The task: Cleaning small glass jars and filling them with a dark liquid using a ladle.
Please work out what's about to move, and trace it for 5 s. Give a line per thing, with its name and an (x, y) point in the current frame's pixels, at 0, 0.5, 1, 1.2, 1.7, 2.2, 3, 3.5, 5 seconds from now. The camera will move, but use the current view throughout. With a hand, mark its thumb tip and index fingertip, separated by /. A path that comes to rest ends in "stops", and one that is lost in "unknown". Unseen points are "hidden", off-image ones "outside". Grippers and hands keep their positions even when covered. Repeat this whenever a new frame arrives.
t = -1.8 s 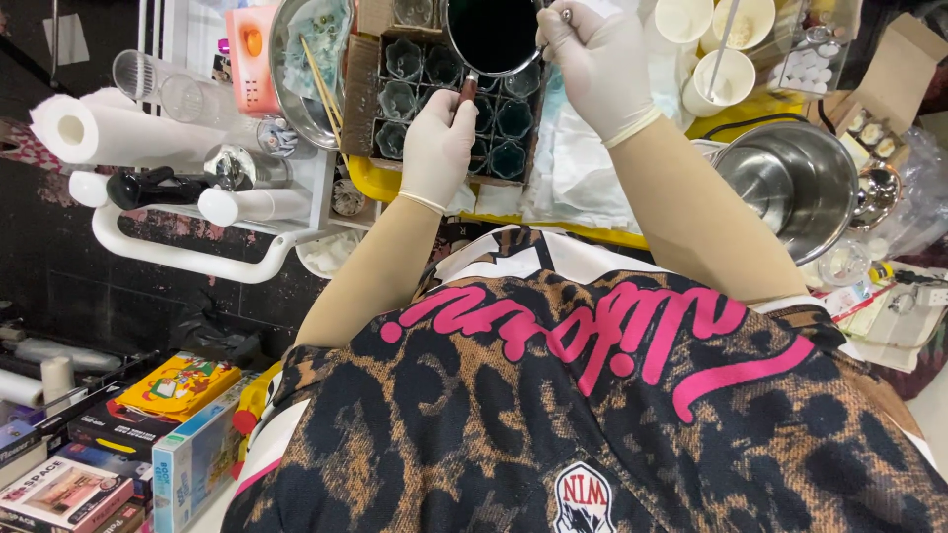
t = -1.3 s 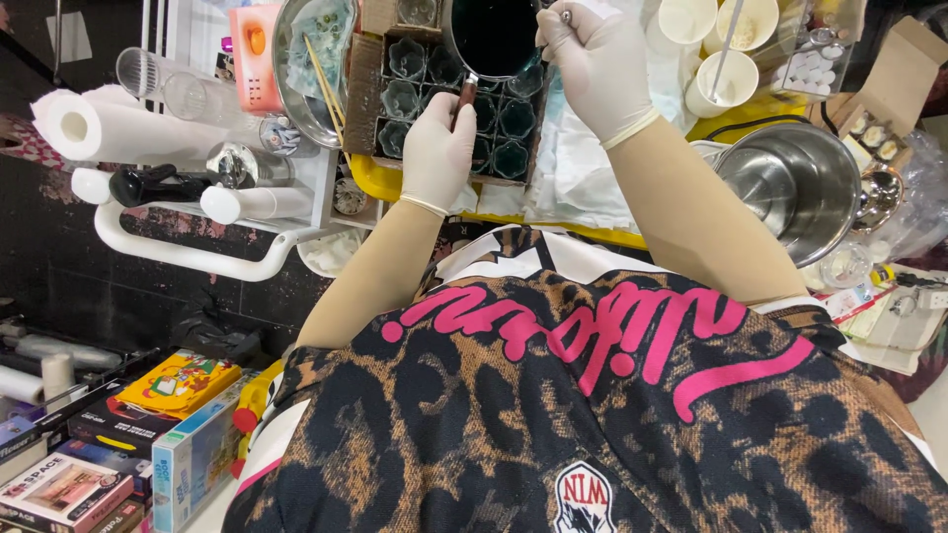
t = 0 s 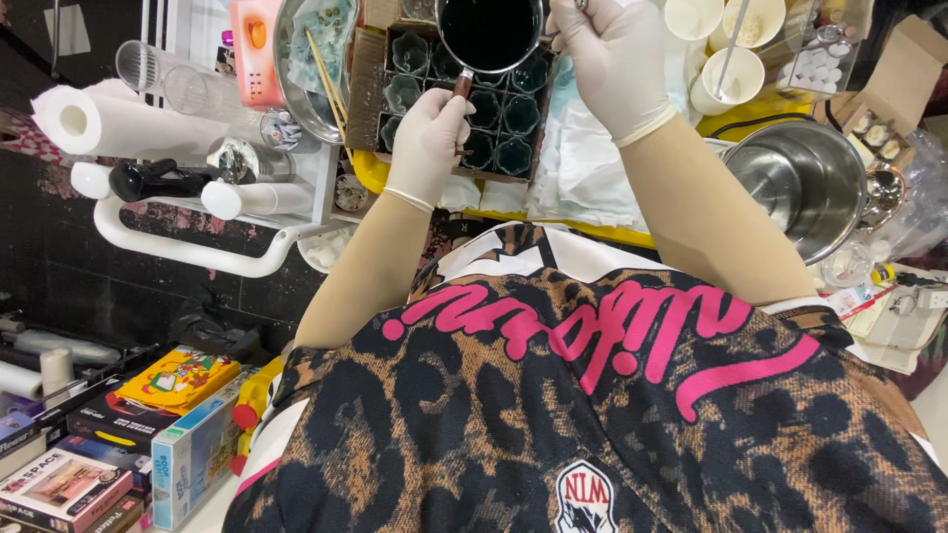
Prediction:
small steel ladle pot with brown handle: (489, 27) (453, 32) (415, 41) (413, 40) (418, 33) (417, 33) (414, 34) (400, 64) (402, 64)
thin metal stirring rod: (576, 6) (576, 9) hidden hidden hidden hidden hidden (479, 51) (479, 52)
left hand: (462, 100)/(471, 108) (431, 107)/(441, 118) (409, 115)/(418, 125) (411, 111)/(417, 122) (415, 107)/(415, 115) (414, 105)/(414, 113) (410, 109)/(417, 119) (397, 142)/(401, 150) (398, 139)/(399, 143)
right hand: (556, 0)/(547, 22) (557, 7)/(552, 26) outside/(506, 16) outside/(476, 13) outside/(469, 9) outside/(469, 14) outside/(481, 15) (462, 54)/(464, 60) (462, 56)/(463, 63)

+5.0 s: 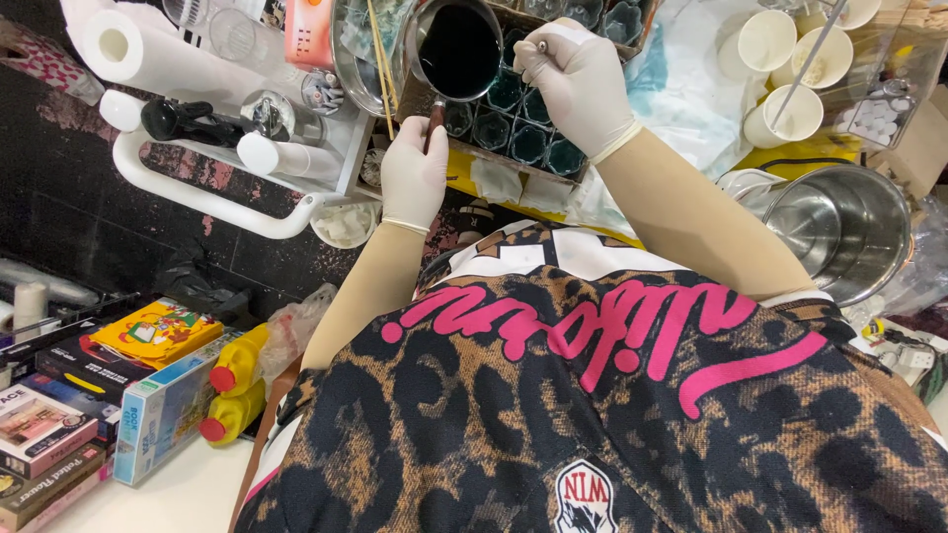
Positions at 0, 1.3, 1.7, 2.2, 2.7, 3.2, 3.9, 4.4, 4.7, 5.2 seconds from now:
small steel ladle pot with brown handle: (455, 52) (439, 86) (441, 86) (440, 86) (440, 85) (432, 81) (414, 84) stops
thin metal stirring rod: (539, 49) (518, 86) (520, 84) (520, 84) (524, 81) (547, 51) (503, 79) (500, 84) (503, 83) (505, 78)
left hand: (440, 127)/(439, 131) (425, 164)/(424, 164) (425, 162)/(425, 161) (425, 164)/(425, 163) (424, 163)/(426, 163) (420, 160)/(426, 166) (409, 162)/(413, 167) stops
right hand: (522, 51)/(521, 59) (500, 86)/(504, 97) (503, 87)/(506, 93) (502, 87)/(506, 94) (507, 80)/(507, 91) (526, 48)/(520, 65) (485, 81)/(487, 90) (483, 85)/(484, 95) (484, 84)/(485, 94) (488, 79)/(487, 88)

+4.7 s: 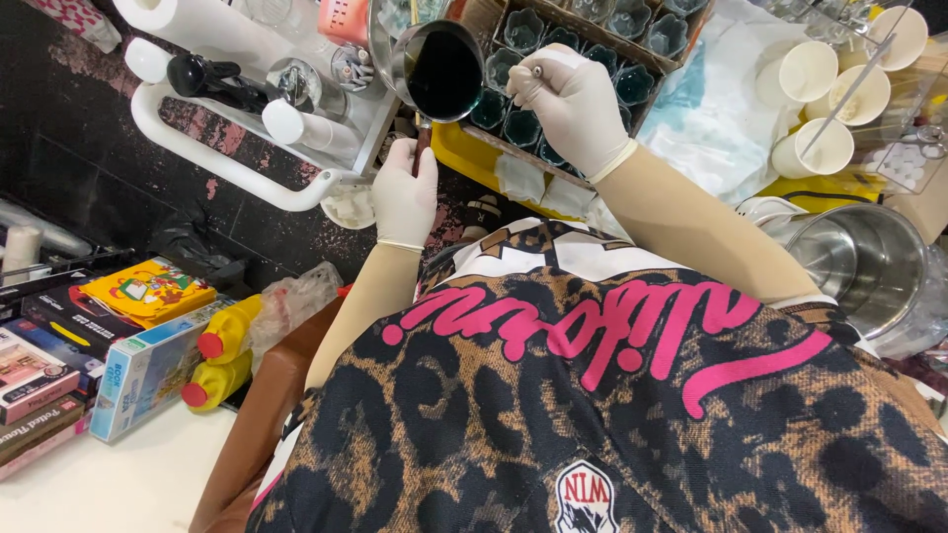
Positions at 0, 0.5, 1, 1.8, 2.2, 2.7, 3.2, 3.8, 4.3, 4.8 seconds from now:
small steel ladle pot with brown handle: (438, 71) (440, 68) (446, 43) (451, 37) (450, 37) (448, 26) (462, 7) outside stops
thin metal stirring rod: (533, 74) (536, 70) (575, 37) (566, 51) (566, 51) (586, 38) stops
left hand: (429, 150)/(425, 153) (428, 146)/(426, 150) (432, 122)/(434, 130) (438, 122)/(432, 121) (436, 122)/(430, 121) (434, 109)/(435, 114) (449, 89)/(442, 90) stops
right hand: (514, 73)/(513, 84) (519, 69)/(516, 78) (557, 29)/(549, 49) (549, 45)/(539, 62) (549, 45)/(538, 60) (569, 26)/(558, 45) (568, 18)/(557, 36) (571, 25)/(557, 43) stops

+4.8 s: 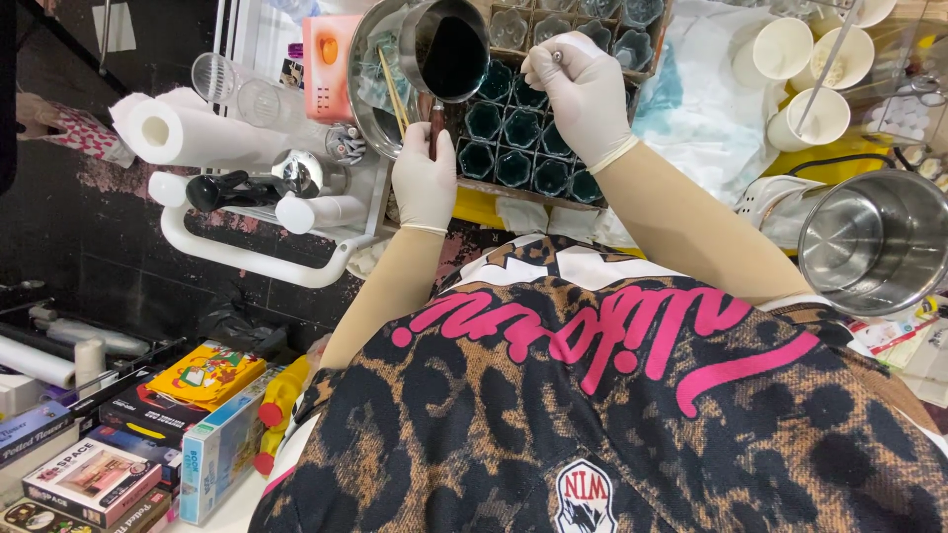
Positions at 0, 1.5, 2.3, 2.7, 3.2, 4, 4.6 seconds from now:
small steel ladle pot with brown handle: (444, 52) (649, 38) (687, 30) (688, 32) (681, 17) outside outside
thin metal stirring rod: (552, 59) (750, 102) (741, 106) (739, 106) (748, 103) (741, 41) (735, 42)
left hand: (445, 133)/(438, 131) (589, 112)/(584, 115) (623, 104)/(611, 103) (624, 108)/(613, 105) (619, 89)/(608, 96) (630, 48)/(618, 48) (632, 48)/(616, 51)
right hand: (537, 54)/(529, 71) (796, 99)/(769, 104) (768, 100)/(748, 102) (765, 99)/(744, 101) (775, 98)/(754, 98) (756, 32)/(741, 29) (749, 32)/(732, 32)

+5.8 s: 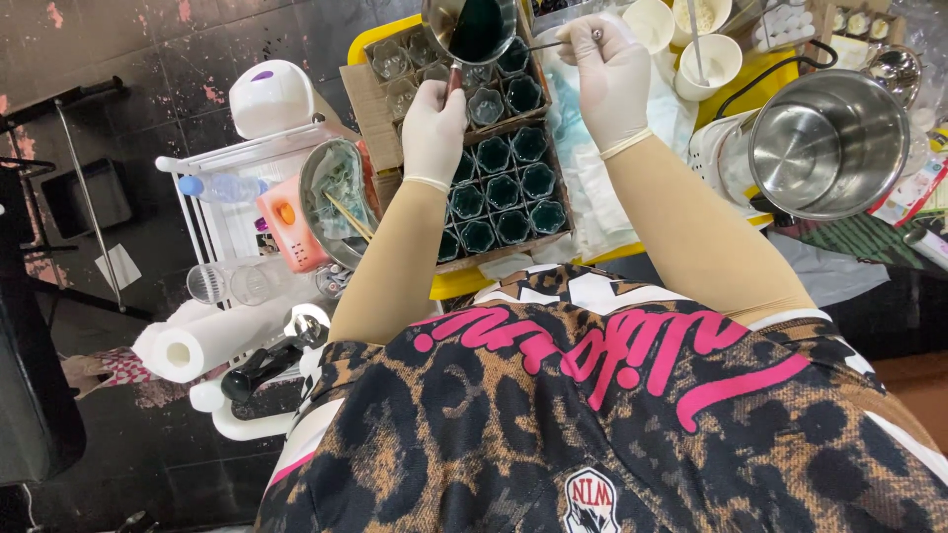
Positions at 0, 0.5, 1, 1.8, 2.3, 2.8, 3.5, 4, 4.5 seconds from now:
small steel ladle pot with brown handle: (470, 21) (445, 62) (443, 79) (450, 78) (449, 77) (450, 75) (450, 76) (438, 77) (478, 112)
thin metal stirring rod: (560, 43) (557, 51) (550, 94) (537, 107) (536, 108) (537, 108) (539, 105) (549, 102) (609, 193)
left hand: (460, 90)/(462, 99) (436, 138)/(438, 143) (439, 158)/(435, 158) (447, 159)/(442, 159) (447, 158)/(441, 156) (447, 156)/(442, 152) (446, 156)/(441, 154) (434, 147)/(435, 151) (457, 194)/(457, 191)
right hand: (576, 27)/(565, 35) (573, 38)/(564, 45) (561, 85)/(550, 90) (545, 100)/(535, 107) (546, 98)/(535, 107) (546, 100)/(536, 109) (549, 97)/(539, 106) (563, 93)/(552, 101) (643, 187)/(629, 195)

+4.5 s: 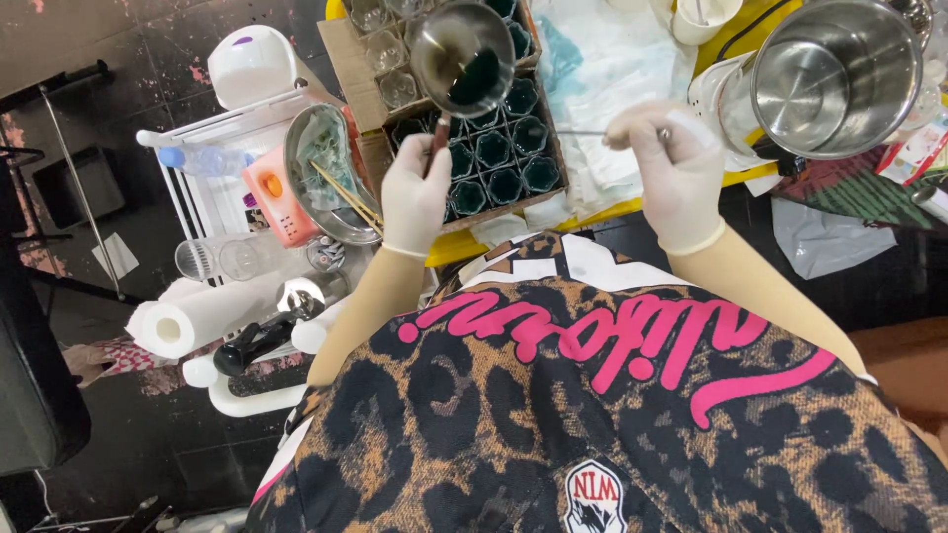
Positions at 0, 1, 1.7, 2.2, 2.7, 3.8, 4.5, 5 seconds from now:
small steel ladle pot with brown handle: (462, 61) (524, 130) (534, 136) (539, 135) (525, 135) (408, 114) (379, 118) (378, 120)
thin metal stirring rod: (600, 133) (610, 194) (607, 197) (609, 196) (618, 192) (597, 184) (588, 140) (571, 91)
left hand: (446, 150)/(446, 149) (491, 208)/(487, 195) (494, 215)/(490, 202) (496, 215)/(493, 197) (490, 211)/(487, 204) (400, 195)/(403, 195) (376, 197)/(380, 197) (378, 198)/(384, 199)
right hand: (635, 124)/(620, 134) (621, 197)/(615, 201) (617, 198)/(609, 202) (619, 197)/(611, 201) (633, 192)/(623, 200) (614, 175)/(607, 191) (600, 113)/(600, 137) (585, 62)/(581, 83)

